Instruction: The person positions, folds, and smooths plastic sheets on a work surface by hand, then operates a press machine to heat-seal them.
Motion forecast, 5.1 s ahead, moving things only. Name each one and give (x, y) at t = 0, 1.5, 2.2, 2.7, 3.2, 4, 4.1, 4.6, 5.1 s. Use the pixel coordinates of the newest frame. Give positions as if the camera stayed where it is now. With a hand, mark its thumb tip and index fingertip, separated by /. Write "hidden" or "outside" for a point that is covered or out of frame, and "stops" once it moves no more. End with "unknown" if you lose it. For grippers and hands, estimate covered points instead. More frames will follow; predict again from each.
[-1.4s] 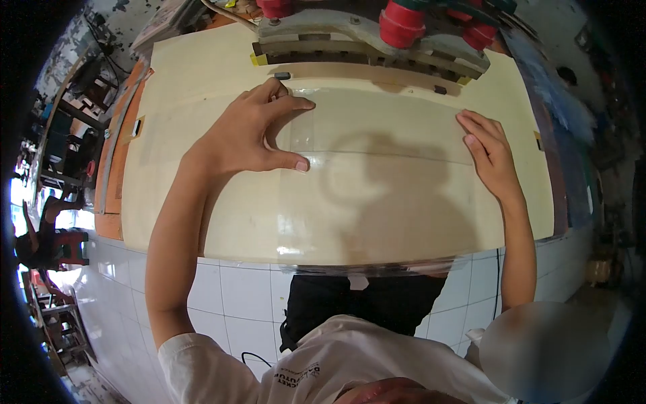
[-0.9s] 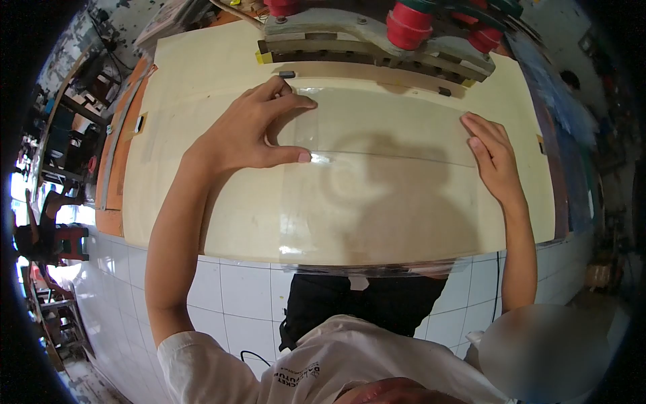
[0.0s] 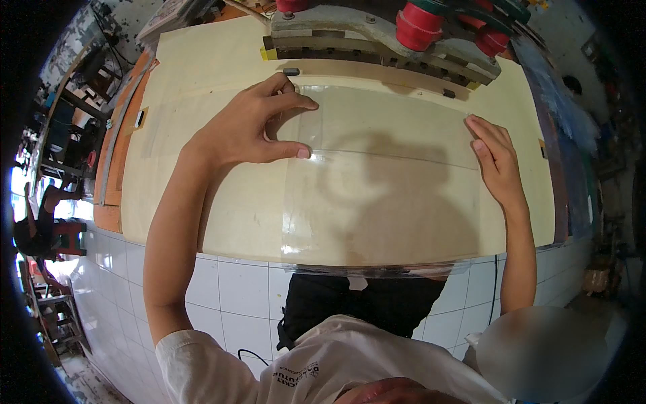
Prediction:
large clear plastic sheet: (384, 182) (382, 183) (388, 186) (398, 184) stops
left hand: (304, 158)/(308, 107) (306, 151)/(304, 109) (316, 155)/(314, 112) (325, 155)/(321, 110) (326, 154)/(320, 110) (321, 154)/(318, 111) stops
right hand: (476, 139)/(470, 120) (475, 142)/(472, 124) (477, 134)/(479, 121) (487, 130)/(487, 122) (483, 130)/(483, 124) (481, 236)/(505, 178) (480, 249)/(512, 189) (495, 207)/(501, 173) (353, 153)/(342, 125)

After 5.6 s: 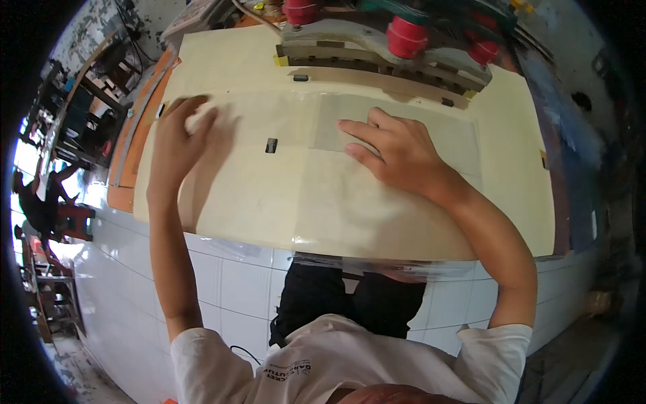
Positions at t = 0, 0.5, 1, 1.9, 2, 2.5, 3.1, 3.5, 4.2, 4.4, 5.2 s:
narrow clear plastic strip: (252, 119) (252, 119) (253, 125) (343, 113) (345, 111) (376, 123) (394, 127) (399, 129) (401, 128) (398, 128) (394, 134)
left hand: (212, 112)/(205, 102) (187, 135)/(177, 135) (189, 133)/(181, 119) (369, 205)/(386, 179) (358, 202)/(366, 176) (334, 173)/(312, 120) (334, 176)/(325, 131) (333, 174)/(326, 134) (333, 173)/(326, 137) (335, 173)/(327, 138) (336, 174)/(332, 136)
right hand: (353, 151)/(348, 128) (351, 151)/(347, 131) (353, 148)/(348, 127) (368, 128)/(375, 144) (373, 124)/(372, 141) (406, 110)/(389, 133) (459, 126)/(450, 138) (461, 139)/(470, 115) (466, 127)/(465, 119) (472, 122)/(469, 125) (474, 126)/(476, 134)

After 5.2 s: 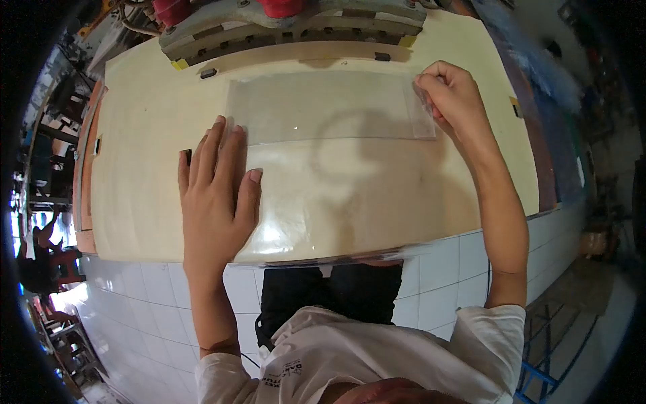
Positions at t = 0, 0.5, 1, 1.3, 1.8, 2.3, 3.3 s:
large clear plastic sheet: (335, 162) (335, 162) (335, 162) (335, 162) (341, 169) (348, 179) (479, 169)
narrow clear plastic strip: (328, 105) (331, 107) (334, 106) (333, 107) (341, 113) (349, 130) (503, 115)
right hand: (418, 79)/(422, 88) (422, 78)/(428, 85) (421, 86)/(426, 81) (418, 84)/(419, 71) (425, 95)/(420, 93) (433, 116)/(424, 114) (576, 199)/(563, 185)

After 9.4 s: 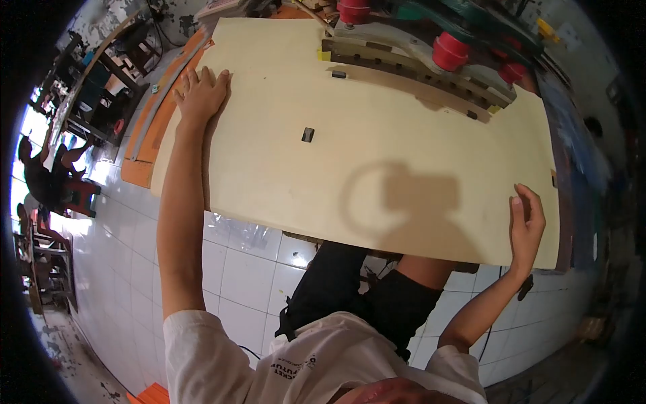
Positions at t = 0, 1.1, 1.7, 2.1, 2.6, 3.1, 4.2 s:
left hand: (227, 74)/(204, 70) (265, 32)/(243, 27) (265, 50)/(258, 41) (274, 112)/(264, 88) (272, 113)/(263, 90) (270, 112)/(262, 90) (265, 110)/(262, 88)
right hand: (517, 197)/(519, 186) (519, 194)/(519, 187) (518, 198)/(521, 188) (530, 199)/(530, 192) (575, 235)/(582, 237) (571, 260)/(577, 252) (574, 271)/(575, 261)

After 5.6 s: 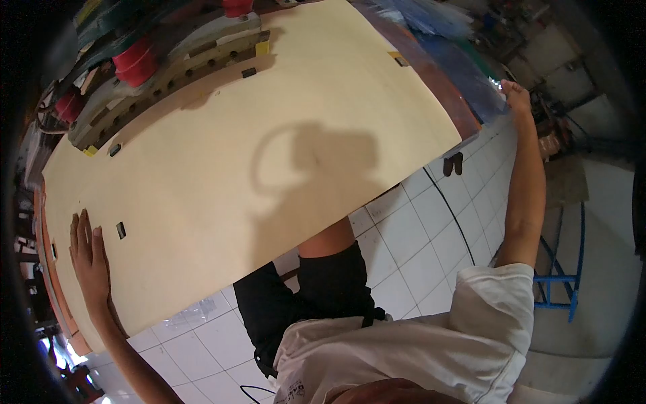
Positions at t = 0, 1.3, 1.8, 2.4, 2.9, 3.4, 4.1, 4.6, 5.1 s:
large clear plastic sheet: (459, 71) (452, 32) (299, 200) (243, 212) (225, 222) (215, 226) (229, 199) (231, 188) (220, 190)
left hand: (93, 230)/(83, 212) (83, 240)/(72, 223) (298, 339)/(254, 286) (267, 328)/(246, 282) (220, 325)/(203, 292) (227, 340)/(206, 303) (181, 308)/(135, 282) (145, 186)/(136, 162) (102, 171)/(115, 170)

